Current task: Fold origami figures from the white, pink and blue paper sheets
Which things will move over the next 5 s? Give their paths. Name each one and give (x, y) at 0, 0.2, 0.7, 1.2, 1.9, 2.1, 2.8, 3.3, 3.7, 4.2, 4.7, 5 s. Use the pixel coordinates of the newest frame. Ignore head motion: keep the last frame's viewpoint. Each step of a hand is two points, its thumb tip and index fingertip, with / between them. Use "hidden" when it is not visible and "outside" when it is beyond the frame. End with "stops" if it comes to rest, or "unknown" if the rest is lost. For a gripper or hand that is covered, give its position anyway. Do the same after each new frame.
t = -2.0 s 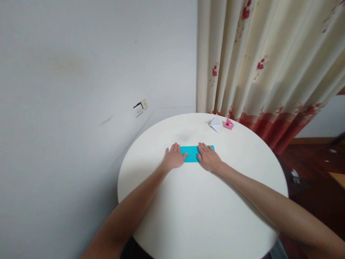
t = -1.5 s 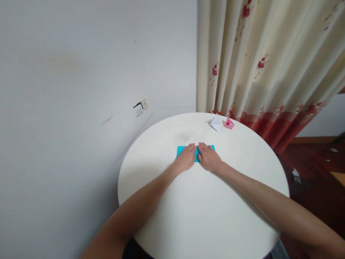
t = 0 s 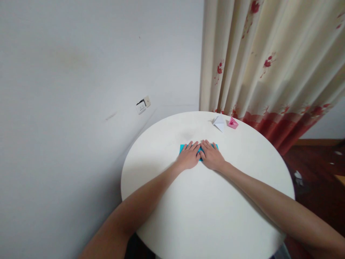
right hand: (201, 151)/(201, 143) (200, 153)/(200, 144) (200, 152)/(200, 144) (210, 148)/(216, 141) (201, 152)/(201, 145) (201, 152)/(201, 144) (201, 152)/(202, 144) (201, 153)/(202, 144) (202, 153)/(200, 144) (205, 150)/(208, 142) (212, 144)/(214, 135) (202, 154)/(200, 144)

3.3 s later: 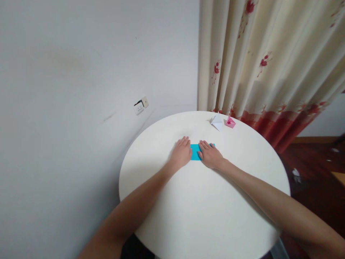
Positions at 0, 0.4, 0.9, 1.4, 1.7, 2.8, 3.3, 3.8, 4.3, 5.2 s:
blue paper sheet: (196, 152) (197, 152) (198, 152) (199, 152) (197, 152) (195, 152) (195, 152) (195, 153) (198, 155) (200, 158)
left hand: (191, 149)/(191, 141) (198, 154)/(198, 145) unknown
right hand: (199, 152)/(199, 143) (200, 152)/(198, 144) (202, 150)/(205, 142) (210, 143)/(212, 135) (199, 153)/(198, 144) (199, 153)/(199, 143) (196, 159)/(198, 145) (202, 159)/(199, 146) (207, 145)/(207, 151) (208, 147)/(206, 139)

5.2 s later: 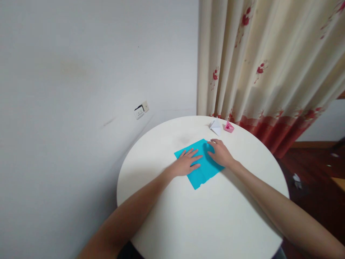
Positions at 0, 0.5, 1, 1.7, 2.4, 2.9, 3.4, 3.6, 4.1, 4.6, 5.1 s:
left hand: (200, 166)/(203, 157) (196, 158)/(197, 152) (196, 158)/(198, 150) (196, 158)/(197, 149) (197, 158)/(197, 149) (197, 158)/(197, 149) (197, 158)/(198, 150) (197, 158)/(198, 150) (199, 159)/(201, 151) (201, 161)/(200, 151) (200, 162)/(201, 153)
right hand: (209, 151)/(207, 143) (199, 160)/(199, 150) (197, 162)/(195, 152) unknown

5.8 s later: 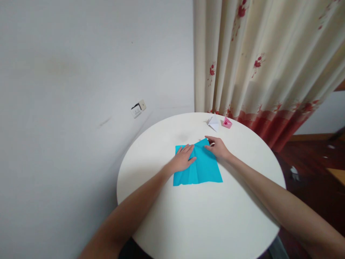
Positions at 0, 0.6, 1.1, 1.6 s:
left hand: (196, 158)/(196, 146) (190, 152)/(193, 145) (194, 154)/(196, 148) (197, 158)/(199, 150)
right hand: (205, 146)/(203, 138) (205, 158)/(193, 154) (201, 157)/(200, 158) (207, 157)/(206, 143)

